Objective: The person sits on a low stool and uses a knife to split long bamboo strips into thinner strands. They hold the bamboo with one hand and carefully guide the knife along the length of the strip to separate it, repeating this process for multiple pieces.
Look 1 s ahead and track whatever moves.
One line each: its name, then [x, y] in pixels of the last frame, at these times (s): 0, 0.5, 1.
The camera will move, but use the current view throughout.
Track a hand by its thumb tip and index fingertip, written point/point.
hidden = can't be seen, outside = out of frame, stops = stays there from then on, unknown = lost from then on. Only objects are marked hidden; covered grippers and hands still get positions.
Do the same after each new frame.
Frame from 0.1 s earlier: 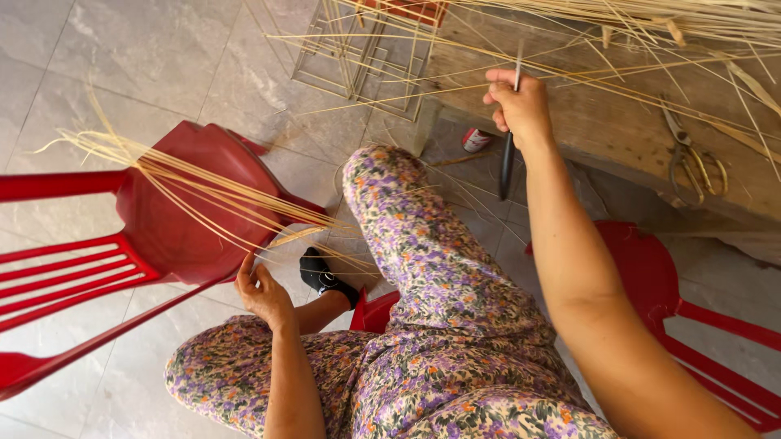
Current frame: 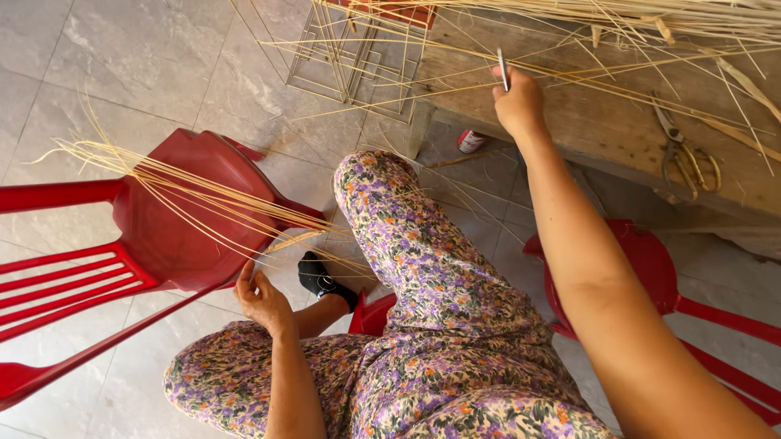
knife with black handle: [505, 80] [531, 72] [409, 194]
long thin bamboo strip: [539, 77] [531, 72] [318, 268]
left hand: [256, 273]/[251, 264] [260, 276]/[254, 266] [300, 296]/[290, 262]
right hand: [494, 89]/[494, 73] [510, 75]/[516, 73] [389, 194]/[387, 181]

